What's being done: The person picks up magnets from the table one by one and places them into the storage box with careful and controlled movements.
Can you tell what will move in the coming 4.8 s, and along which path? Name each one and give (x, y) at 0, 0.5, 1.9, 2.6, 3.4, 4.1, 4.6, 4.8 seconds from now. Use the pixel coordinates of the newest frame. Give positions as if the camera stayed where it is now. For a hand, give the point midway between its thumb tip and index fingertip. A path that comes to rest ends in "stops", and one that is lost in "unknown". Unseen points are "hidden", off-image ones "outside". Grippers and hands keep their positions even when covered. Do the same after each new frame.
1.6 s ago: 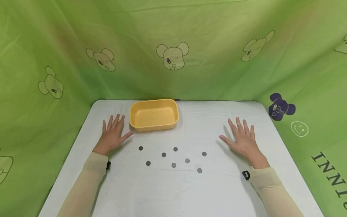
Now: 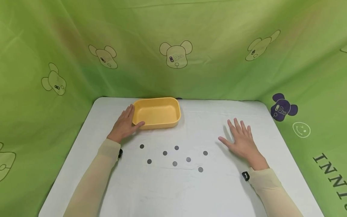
yellow plastic storage box: (158, 114) (160, 114) (172, 116) (177, 120) stops

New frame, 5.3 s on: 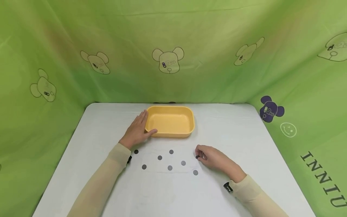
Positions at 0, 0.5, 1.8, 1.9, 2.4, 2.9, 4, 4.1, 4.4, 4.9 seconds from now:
small round gray magnet: (197, 157) (196, 153) (187, 128) (186, 126) (180, 122) (178, 120) (173, 120) (173, 120) (173, 122) (174, 123)
right hand: (207, 157) (206, 154) (197, 129) (196, 128) (190, 123) (188, 121) (182, 121) (182, 121) stops

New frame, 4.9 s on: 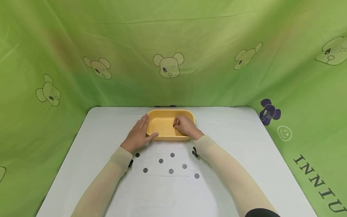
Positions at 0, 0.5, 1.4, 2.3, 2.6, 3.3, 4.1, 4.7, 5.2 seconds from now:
right hand: (184, 126) (184, 125) (183, 122) (186, 121) (189, 126) (195, 148) (195, 166) stops

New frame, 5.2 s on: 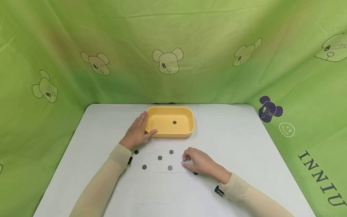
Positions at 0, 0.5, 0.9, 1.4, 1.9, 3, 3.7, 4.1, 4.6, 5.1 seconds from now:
small round gray magnet: (183, 163) (182, 164) (181, 165) (180, 161) (182, 149) (182, 131) (181, 126) (180, 125) stops
right hand: (193, 163) (191, 164) (190, 166) (190, 162) (192, 149) (191, 132) (190, 127) (190, 126) (188, 125) (187, 125)

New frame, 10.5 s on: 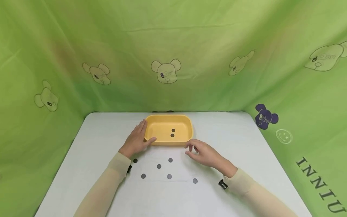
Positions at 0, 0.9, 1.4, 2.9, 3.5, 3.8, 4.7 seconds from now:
small round gray magnet: (195, 181) (195, 181) (195, 181) (194, 180) (193, 179) (193, 178) (190, 169)
right hand: (195, 150) (199, 168) (201, 174) (203, 179) (202, 179) (202, 178) (199, 169)

